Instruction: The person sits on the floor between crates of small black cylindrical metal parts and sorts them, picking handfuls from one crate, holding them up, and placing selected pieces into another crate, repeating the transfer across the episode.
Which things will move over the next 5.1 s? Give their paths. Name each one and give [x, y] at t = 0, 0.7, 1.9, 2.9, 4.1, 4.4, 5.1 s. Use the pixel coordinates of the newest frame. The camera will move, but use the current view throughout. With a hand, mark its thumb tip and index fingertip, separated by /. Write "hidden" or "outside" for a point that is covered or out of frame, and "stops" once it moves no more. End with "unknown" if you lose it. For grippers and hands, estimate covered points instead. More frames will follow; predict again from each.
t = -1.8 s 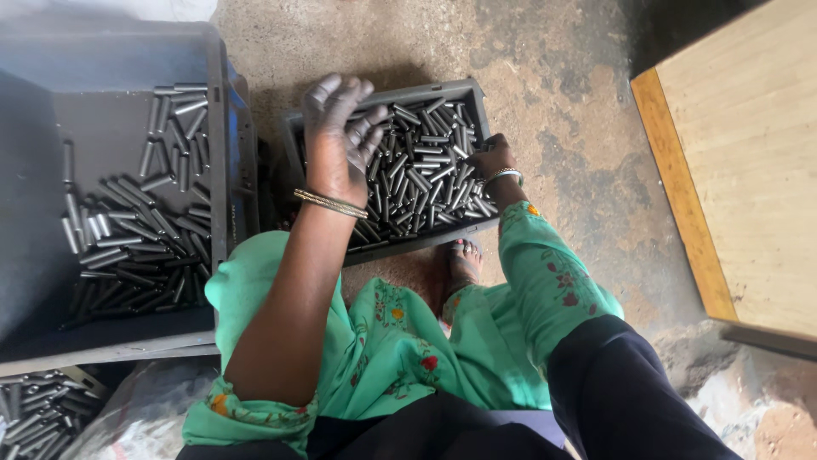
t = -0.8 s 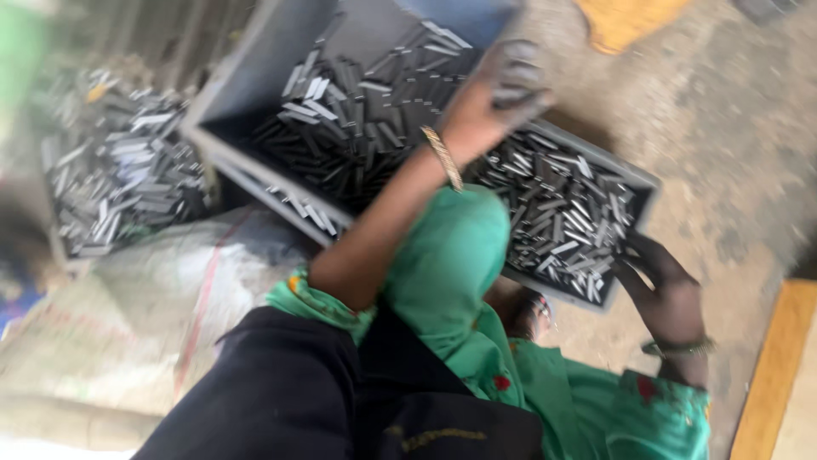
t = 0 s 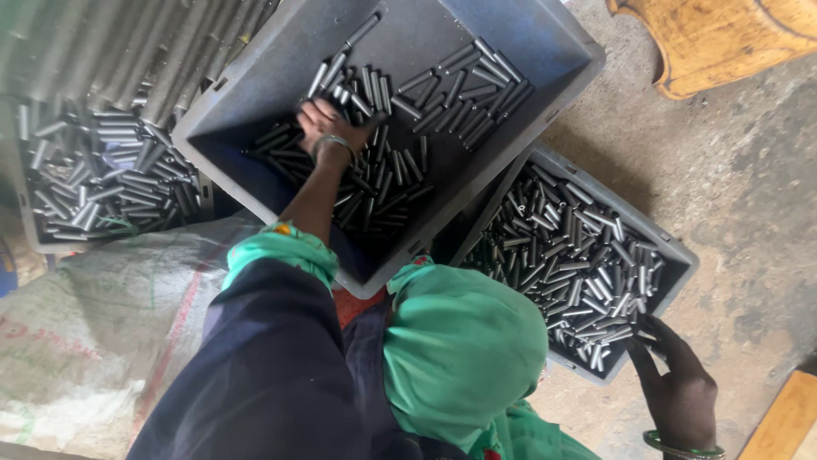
bunch of dark metal tubes: hidden [355, 66] [378, 115] [372, 111] [658, 369] [666, 358] [337, 53]
left hand: [386, 115]/[311, 101] [393, 69]/[320, 64] [402, 134]/[383, 97] [368, 90]/[377, 82] [677, 368]/[693, 336] [682, 366]/[695, 336] [368, 71]/[322, 43]
right hand: [632, 342]/[652, 315] [620, 341]/[640, 312] [613, 347]/[633, 316] [613, 344]/[635, 319] [583, 393]/[729, 369] [576, 389]/[726, 367] [629, 351]/[658, 335]

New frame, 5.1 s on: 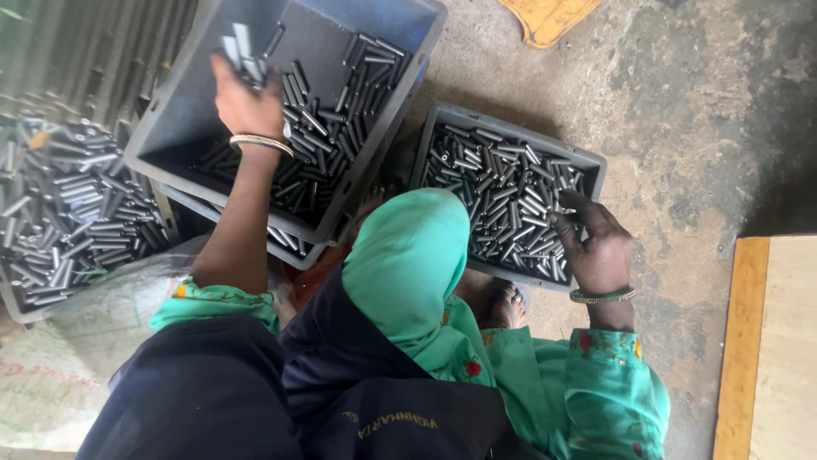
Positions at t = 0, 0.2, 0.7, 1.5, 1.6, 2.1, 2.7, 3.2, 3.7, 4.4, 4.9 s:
bunch of dark metal tubes: [248, 59] [321, 87] [577, 251] [565, 210] [565, 212] [571, 231] [563, 217] [577, 207] [570, 211] [556, 227] [568, 232]
left hand: [277, 68]/[232, 53] [342, 75]/[326, 63] [617, 251]/[612, 255] [586, 205]/[590, 200] [585, 205]/[589, 195] [598, 239]/[602, 231] [584, 178]/[579, 192] [602, 177]/[603, 176] [594, 215]/[585, 171] [583, 186]/[544, 178] [584, 121]/[592, 142]
right hand: [552, 217]/[568, 195] [538, 221]/[573, 173] [634, 200]/[582, 186] [520, 262]/[597, 165] [520, 255]/[590, 169] [611, 201]/[610, 176] [576, 207]/[597, 183] [528, 260]/[627, 167] [532, 245]/[603, 176] [562, 211]/[545, 189] [572, 223]/[589, 200]

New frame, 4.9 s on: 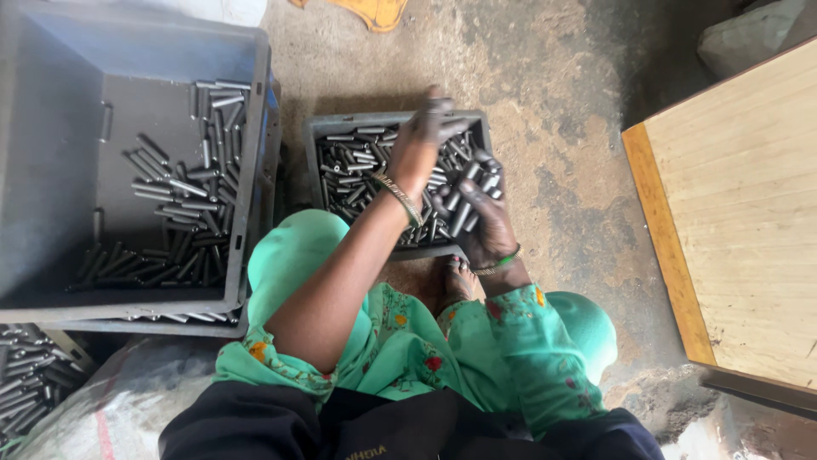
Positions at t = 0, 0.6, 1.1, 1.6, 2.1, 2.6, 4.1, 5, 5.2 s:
bunch of dark metal tubes: [467, 192] [485, 189] [264, 21] [500, 191] [618, 178] [787, 303] outside outside outside
left hand: [431, 88]/[455, 101] [422, 161]/[446, 165] [8, 52]/[12, 40] [402, 103]/[467, 102] [432, 127]/[464, 136] [428, 118]/[433, 121] [413, 126]/[411, 123] stops
right hand: [465, 182]/[473, 155] [503, 167]/[500, 167] outside [448, 178]/[530, 146] [566, 150]/[668, 147] [715, 217]/outside outside outside outside

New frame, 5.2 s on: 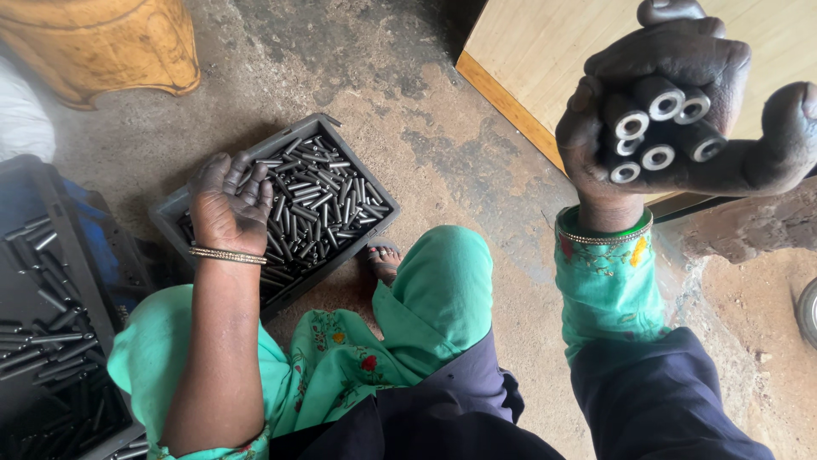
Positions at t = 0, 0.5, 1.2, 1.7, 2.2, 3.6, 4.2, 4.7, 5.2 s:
bunch of dark metal tubes: [659, 128] [680, 128] [757, 129] [769, 124] [788, 116] [677, 91] [465, 162] [375, 240] [334, 242]
left hand: [222, 157]/[220, 155] [224, 158]/[218, 157] [222, 158]/[214, 157] [227, 158]/[215, 159] [227, 159]/[215, 158] [226, 160]/[214, 161] [217, 161]/[204, 160] [178, 157]/[171, 152] [109, 166]/[105, 160]
right hand: [613, 71]/[636, 83] [639, 68]/[649, 83] [684, 63]/[675, 78] [712, 52]/[696, 71] [738, 38]/[755, 24] [674, 60]/[694, 38] [485, 116]/[486, 117] [369, 218]/[369, 216] [325, 219]/[320, 221]

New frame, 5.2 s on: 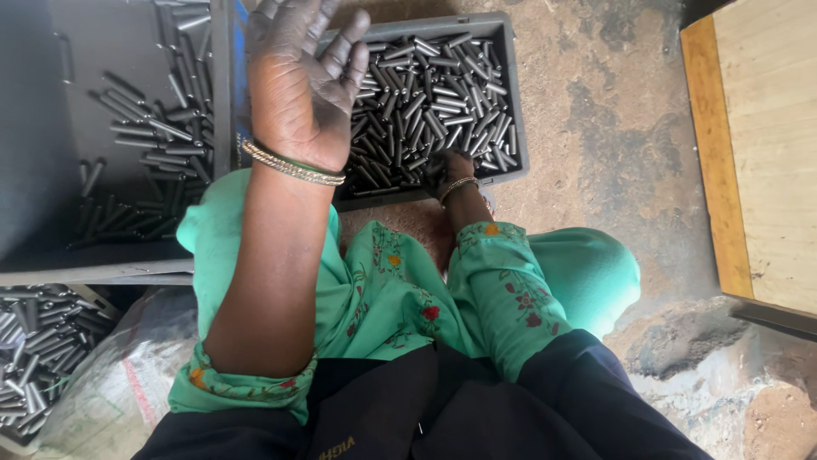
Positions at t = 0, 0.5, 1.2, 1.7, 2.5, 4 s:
left hand: outside [286, 3]/outside [157, 114]/[100, 129] [253, 116]/[195, 143] [279, 151]/[211, 147] [187, 120]/[189, 125]
right hand: [443, 141]/[436, 139] [511, 95]/[508, 91] [539, 72]/[537, 54] [489, 87]/[493, 66] [466, 103]/[465, 74] [469, 115]/[465, 83]

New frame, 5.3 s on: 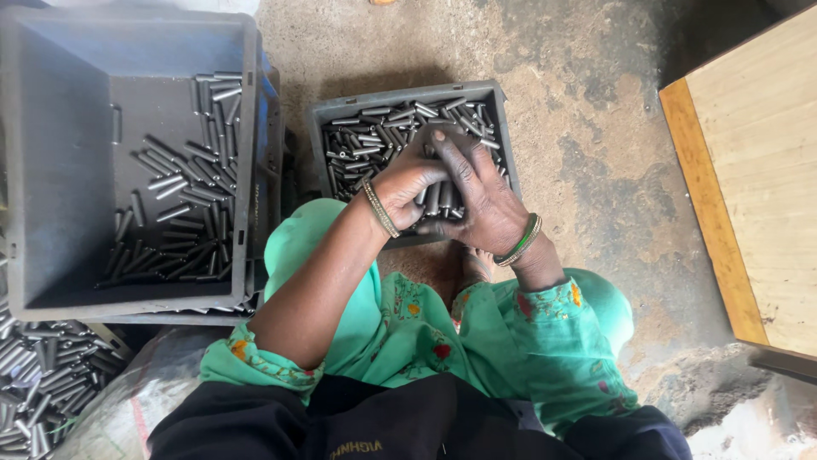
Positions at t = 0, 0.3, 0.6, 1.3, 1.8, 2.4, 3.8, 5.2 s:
bunch of dark metal tubes: [440, 192] [445, 186] [447, 181] [462, 192] [461, 185] [494, 170] [486, 169] outside
left hand: [460, 168]/[457, 129] [465, 175]/[456, 128] [465, 174]/[464, 160] [471, 147]/[444, 157] [458, 126]/[474, 131] [408, 99]/[443, 110] [386, 104]/[447, 88] [313, 77]/[344, 82]
right hand: [434, 230]/[438, 138] [429, 216]/[437, 147] [424, 211]/[457, 127] [456, 183]/[471, 178] [444, 186]/[456, 161] [474, 169]/[500, 151] [452, 161]/[512, 143] outside

